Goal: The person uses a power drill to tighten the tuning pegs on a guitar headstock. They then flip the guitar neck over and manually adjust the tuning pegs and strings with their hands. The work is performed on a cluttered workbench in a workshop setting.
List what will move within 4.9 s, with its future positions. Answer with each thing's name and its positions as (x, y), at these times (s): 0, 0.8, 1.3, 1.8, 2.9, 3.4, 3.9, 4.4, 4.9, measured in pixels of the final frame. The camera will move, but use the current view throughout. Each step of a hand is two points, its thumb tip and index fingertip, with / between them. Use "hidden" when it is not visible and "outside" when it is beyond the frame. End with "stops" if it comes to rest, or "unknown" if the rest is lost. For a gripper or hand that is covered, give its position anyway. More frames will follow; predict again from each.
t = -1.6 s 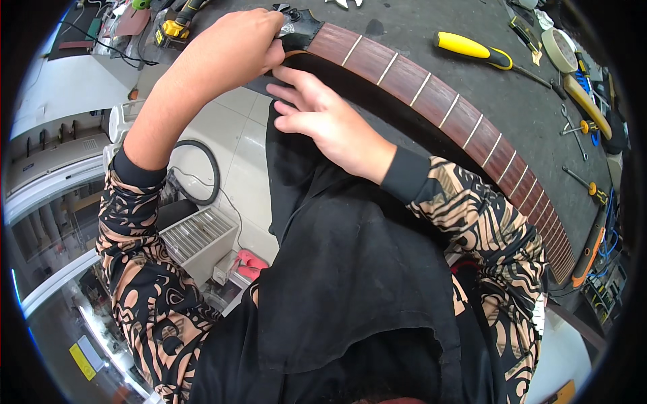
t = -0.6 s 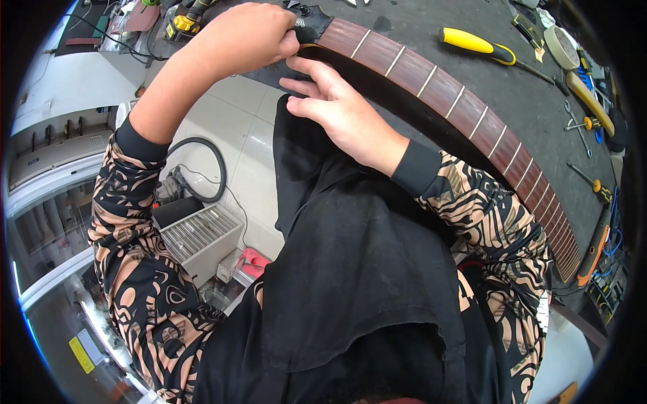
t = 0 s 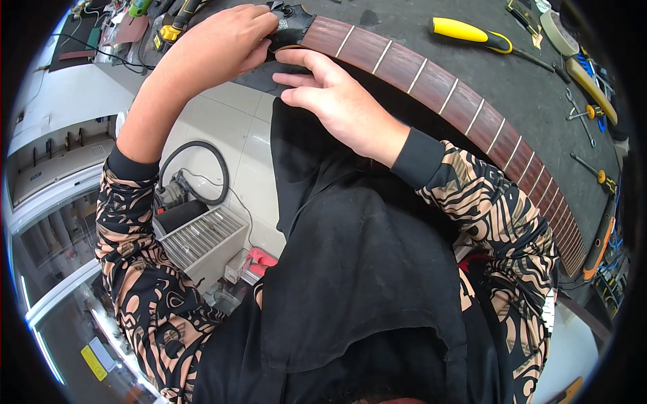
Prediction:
guitar neck with black headstock: (449, 97) (447, 96) (446, 97) (446, 96) (456, 121) (452, 126) (449, 127) (421, 78) (423, 80)
right hand: (287, 92)/(279, 55) (285, 93)/(280, 55) (285, 93)/(280, 57) (283, 95)/(277, 56) (275, 105)/(266, 64) (279, 100)/(270, 60) (275, 105)/(268, 62) (293, 93)/(281, 59) (304, 82)/(288, 48)

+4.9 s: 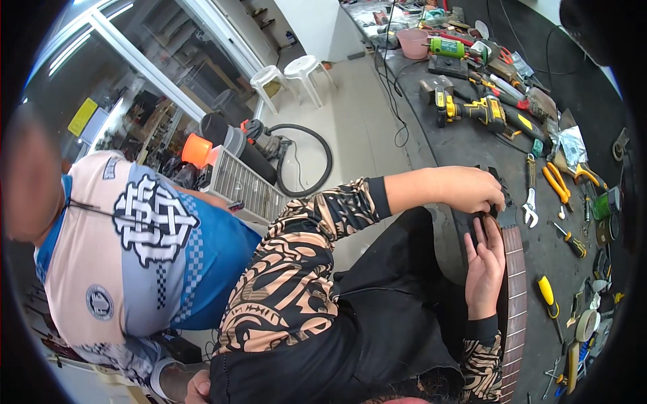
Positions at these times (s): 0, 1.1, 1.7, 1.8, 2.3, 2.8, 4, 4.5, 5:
guitar neck with black headstock: (517, 298) (516, 311) (515, 304) (515, 299) (516, 321) stops
left hand: (490, 208)/(496, 206) (488, 215)/(494, 211) (491, 214)/(495, 206) (487, 216)/(490, 210) (491, 206)/(486, 198) (486, 207)/(486, 201) (482, 207)/(489, 204) (483, 205)/(484, 195) (480, 206)/(489, 203)

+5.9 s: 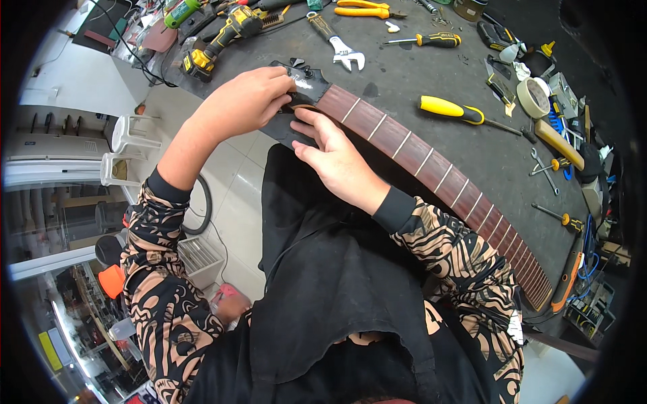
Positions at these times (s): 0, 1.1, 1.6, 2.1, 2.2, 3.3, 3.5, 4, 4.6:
guitar neck with black headstock: (422, 163) (459, 191) (433, 162) (429, 161) stops
black tuning peg: hidden hidden hidden (299, 116) (299, 122) (481, 68) (495, 59) (474, 48) (474, 48)
left hand: (285, 99)/(287, 90) (484, 56)/(490, 48) (405, 272)/(430, 280) (293, 114)/(286, 104) (295, 114)/(290, 107) (287, 100)/(284, 102) (276, 78)/(275, 75) (277, 85)/(280, 78) (291, 62)/(297, 60)
right hand: (298, 146)/(296, 113) (286, 141)/(273, 122) (310, 138)/(310, 110) (308, 137)/(296, 119) (308, 136)/(294, 121) (486, 63)/(479, 55) (495, 61)/(491, 48) (281, 150)/(282, 122) (276, 145)/(273, 117)

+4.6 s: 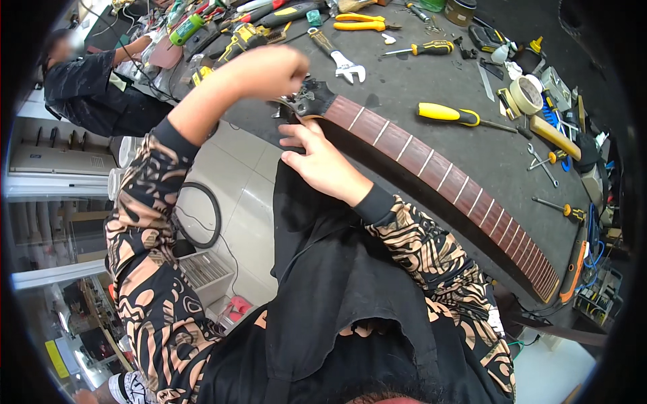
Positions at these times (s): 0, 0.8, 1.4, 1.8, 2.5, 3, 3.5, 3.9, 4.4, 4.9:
adjustable wrench: (337, 57) (336, 64) (259, 80) (268, 90) (269, 92) (273, 90) (267, 93) (281, 88) (273, 92) (274, 93)
left hand: (293, 77)/(299, 75) (326, 65)/(345, 58) (256, 82)/(256, 71) (263, 92)/(260, 82) (265, 89)/(263, 81) (268, 90)/(267, 80) (267, 87)/(251, 86) (268, 93)/(259, 81) (263, 92)/(264, 83) (255, 83)/(272, 79)

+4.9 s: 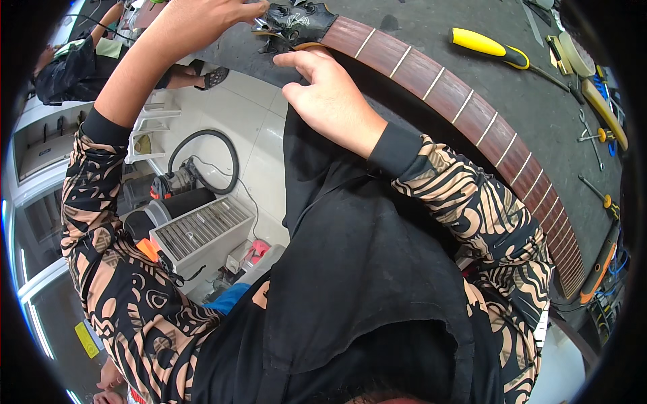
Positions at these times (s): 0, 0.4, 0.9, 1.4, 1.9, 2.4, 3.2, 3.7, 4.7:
adjustable wrench: (260, 22) (252, 27) (258, 45) (257, 48) (258, 46) (259, 49) (254, 65) (264, 63) (262, 62)
guitar neck with black headstock: (461, 108) (462, 106) (465, 123) (461, 128) (458, 127) (458, 129) (461, 137) stops
left hand: (238, 15)/(260, 7) (237, 26)/(259, 12) (237, 42)/(276, 22) (224, 66)/(281, 23) (232, 49)/(284, 20) (244, 42)/(273, 29) (259, 68)/(248, 74) (231, 55)/(267, 42) (243, 55)/(283, 38)
right hand: (291, 87)/(280, 61) (282, 84)/(276, 46) (293, 112)/(289, 67) (306, 103)/(288, 100) (296, 78)/(275, 86) (296, 83)/(273, 93) (283, 86)/(263, 98) (302, 89)/(283, 101) (302, 91)/(277, 102)

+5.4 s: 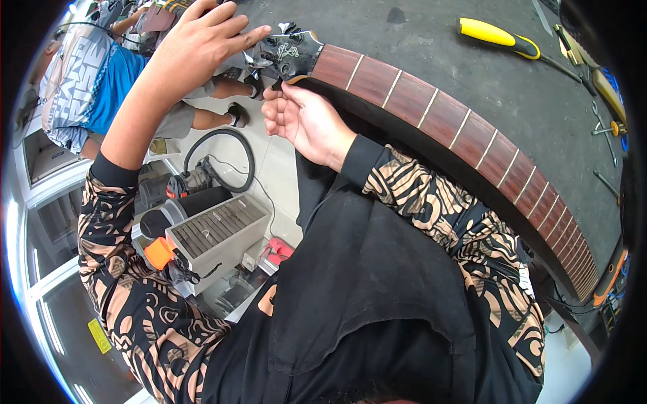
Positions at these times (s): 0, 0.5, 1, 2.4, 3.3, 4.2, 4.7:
adjustable wrench: (251, 58) (231, 61) outside outside stops
left hand: (224, 44)/(277, 21) (221, 59)/(234, 35) outside (277, 57)/(282, 45) (273, 60)/(276, 51) (267, 61)/(266, 51) (264, 63)/(261, 53)
right hand: (287, 83)/(266, 97) (294, 85)/(269, 98) (295, 77)/(280, 94) (305, 76)/(288, 89) (303, 74)/(286, 88) (298, 77)/(276, 92) (290, 80)/(272, 98)

